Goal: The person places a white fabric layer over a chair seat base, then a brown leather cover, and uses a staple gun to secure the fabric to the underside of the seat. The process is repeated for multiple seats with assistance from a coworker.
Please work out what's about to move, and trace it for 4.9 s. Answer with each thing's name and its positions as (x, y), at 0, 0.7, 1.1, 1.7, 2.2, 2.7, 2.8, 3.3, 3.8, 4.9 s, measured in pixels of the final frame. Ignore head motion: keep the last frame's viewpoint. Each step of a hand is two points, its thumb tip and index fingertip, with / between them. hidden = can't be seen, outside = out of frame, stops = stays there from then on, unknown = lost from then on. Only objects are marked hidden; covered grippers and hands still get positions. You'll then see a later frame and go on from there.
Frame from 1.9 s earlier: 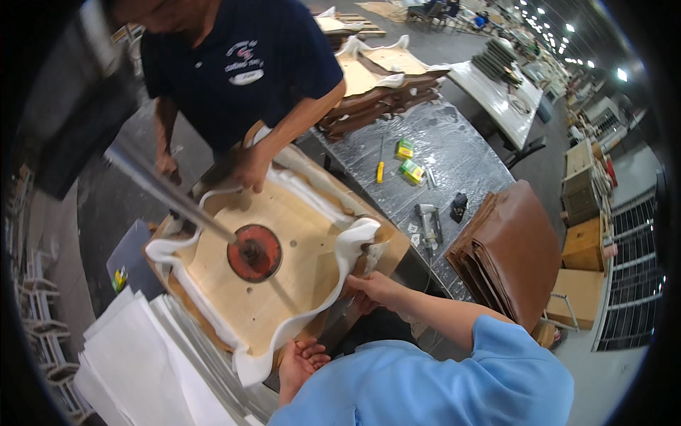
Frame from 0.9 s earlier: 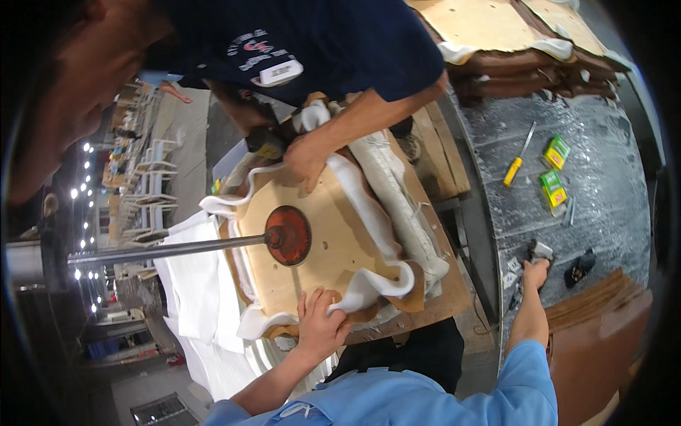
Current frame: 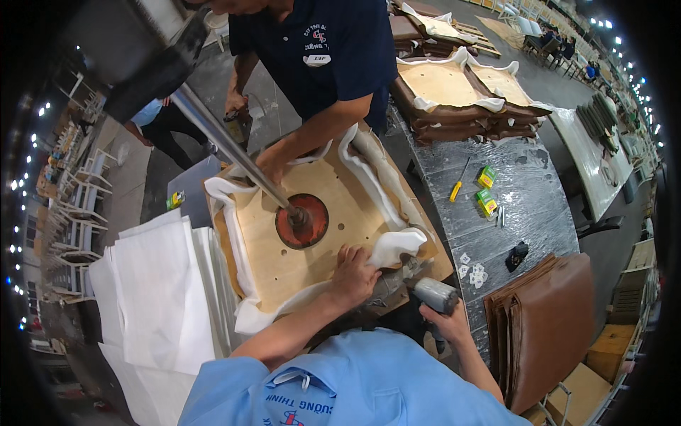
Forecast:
grey pneumatic staple gun: (434, 298) (414, 277) (401, 266) (395, 256) (392, 257) (397, 269) (395, 271) (391, 268) (359, 299) (389, 304)
plywood chair seat with white padding and brown leather: (311, 229) (308, 227) (309, 228) (307, 230) (311, 230) (295, 232) (296, 231) (304, 227) stops
left hand: (379, 274)/(373, 270) (377, 274)/(369, 268) (375, 264)/(370, 259) (368, 266)/(365, 257) (371, 263)/(368, 263) (335, 321)/(333, 313) (333, 321)/(325, 307) (322, 304)/(316, 299) (320, 293)/(313, 296) (362, 283)/(354, 274)
right hand: (421, 310)/(426, 290) (399, 287)/(406, 265) (389, 278)/(395, 271) (383, 266)/(389, 261) (382, 268)/(386, 261) (384, 283)/(388, 273) (383, 286)/(385, 269) (380, 283)/(386, 266) (342, 307)/(350, 298) (371, 311)/(378, 302)

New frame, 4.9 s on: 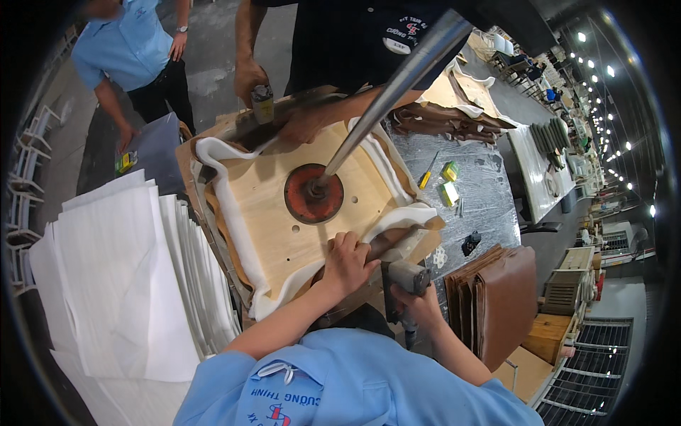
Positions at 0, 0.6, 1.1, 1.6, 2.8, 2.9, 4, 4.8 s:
grey pneumatic staple gun: (405, 280) (402, 248) (400, 242) (395, 245) (389, 247) (390, 246) (381, 257) (375, 258)
left hand: (376, 262)/(367, 252) (370, 248)/(366, 246) (367, 254)/(363, 250) (368, 250)/(362, 249) (360, 262)/(351, 254) (360, 262)/(351, 254) (355, 258)/(349, 257) (343, 263)/(341, 260)
right hand: (392, 288)/(394, 279) (392, 257)/(392, 253) (386, 255)/(389, 245) (382, 258)/(385, 250) (377, 259)/(382, 251) (378, 258)/(384, 252) (370, 269)/(371, 260) (362, 268)/(368, 263)

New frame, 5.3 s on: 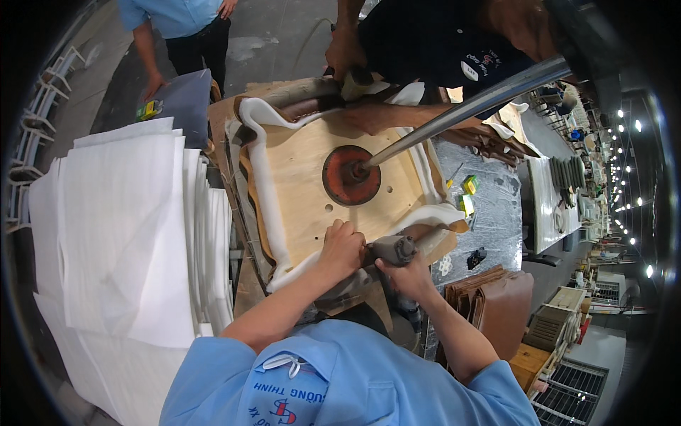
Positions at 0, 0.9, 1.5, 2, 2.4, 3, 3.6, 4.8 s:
grey pneumatic staple gun: (393, 255) (386, 261) (393, 282) (399, 270) (445, 267) (407, 300) (404, 297) (417, 259)
left hand: (360, 248)/(362, 246) (358, 232)/(360, 232) (252, 239)/(251, 232) (276, 281)/(284, 259) (289, 274)/(290, 257) (374, 279)/(376, 270) (380, 272)/(374, 267) (391, 256)/(383, 255)
right hand: (377, 262)/(382, 257) (369, 269)/(375, 262) (379, 286)/(398, 261) (390, 273)/(411, 244) (430, 271)/(450, 250) (392, 305)/(408, 283) (391, 299)/(407, 278) (405, 261)/(406, 261)

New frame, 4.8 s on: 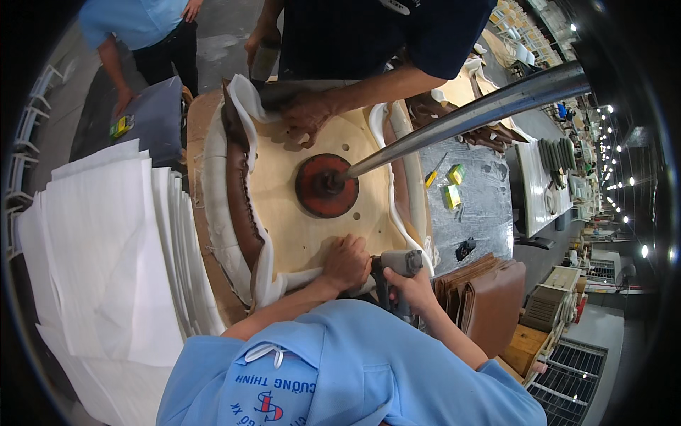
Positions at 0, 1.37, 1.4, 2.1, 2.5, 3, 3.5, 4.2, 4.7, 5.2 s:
grey pneumatic staple gun: (398, 266) (389, 282) (391, 282) (357, 282) (353, 278) (397, 286) (399, 268) (399, 255) (392, 257) (388, 258)
left hand: (371, 263)/(363, 262) (315, 284)/(306, 276) (316, 283)/(307, 276) (327, 271)/(322, 272) (328, 278)/(326, 276) (363, 266)/(359, 254) (368, 256)/(367, 250) (364, 259)/(358, 253) (364, 257)/(361, 248) (362, 254)/(357, 245)
right hand: (385, 270)/(387, 269) (375, 289)/(393, 263) (376, 287)/(394, 262) (340, 286)/(345, 279) (336, 283)/(343, 277) (382, 291)/(393, 271) (386, 274)/(389, 269) (383, 264)/(388, 262) (378, 263)/(386, 259) (373, 267)/(381, 261)

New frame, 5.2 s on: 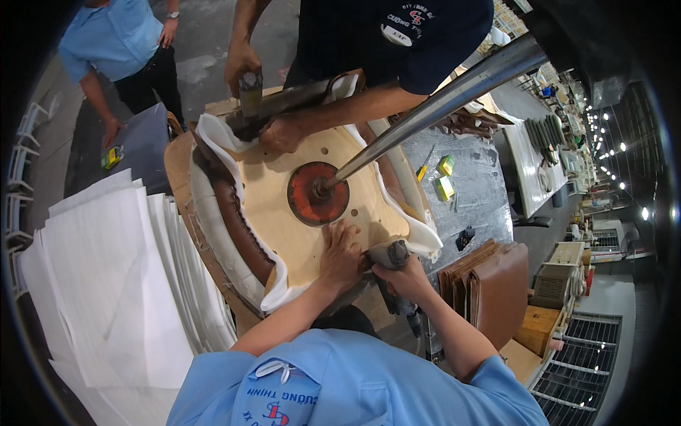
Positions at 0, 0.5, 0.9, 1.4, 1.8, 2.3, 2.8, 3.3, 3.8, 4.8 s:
grey pneumatic staple gun: (388, 259) (387, 261) (384, 256) (379, 259) (377, 266) (374, 268) (370, 268) (371, 277) (423, 319) (440, 231)
plywood chair seat with white padding and brown leather: (314, 198) (313, 199) (312, 198) (312, 198) (310, 197) (311, 198) (307, 200) (308, 209) (339, 212) (318, 201)
left hand: (364, 258)/(358, 250) (359, 260)/(353, 253) (359, 260)/(354, 252) (353, 261)/(349, 253) (349, 260)/(348, 253) (348, 260)/(345, 256) (336, 252)/(342, 245) (344, 307)/(350, 301) (352, 310)/(359, 290) (333, 313)/(340, 284)
right hand: (375, 269)/(382, 263) (375, 271)/(380, 265) (372, 265)/(377, 259) (365, 270)/(370, 262) (365, 278)/(368, 268) (360, 277)/(366, 268) (358, 277)/(364, 276) (357, 286)/(364, 270) (408, 316)/(427, 299) (435, 236)/(446, 220)

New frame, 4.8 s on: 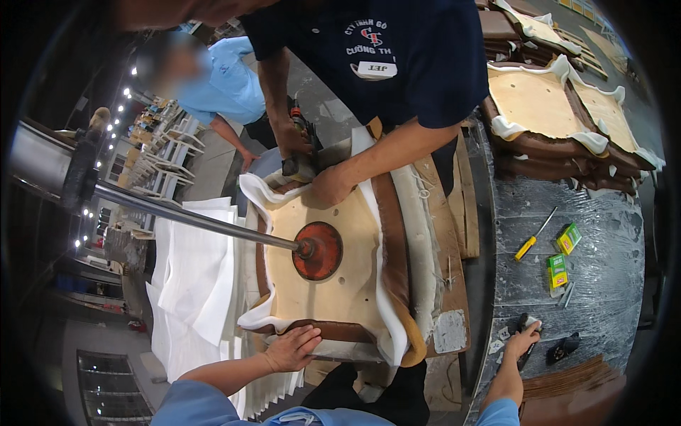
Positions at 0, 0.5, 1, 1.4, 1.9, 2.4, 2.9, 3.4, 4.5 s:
plywood chair seat with white padding and brown leather: (322, 256) (315, 261) (303, 271) (304, 269) (306, 261) stops
brown leather cover sheet: (575, 402) (575, 402) (575, 402) (575, 402) (575, 402) (575, 402) (575, 402) (575, 402) outside
left hand: (313, 357)/(322, 337) (318, 354)/(326, 336) (319, 351)/(320, 335) (266, 298)/(249, 284) (266, 295)/(256, 282) (264, 295)/(256, 283) (256, 298)/(244, 283) (326, 362)/(330, 354) (400, 352)/(405, 330)
right hand: (521, 334)/(543, 317) (501, 326)/(529, 319) (464, 288)/(483, 269) (450, 289)/(462, 277) (454, 292)/(461, 278) (448, 296)/(460, 281) (453, 314)/(468, 301) (416, 407)/(431, 400) (569, 411)/(579, 396)

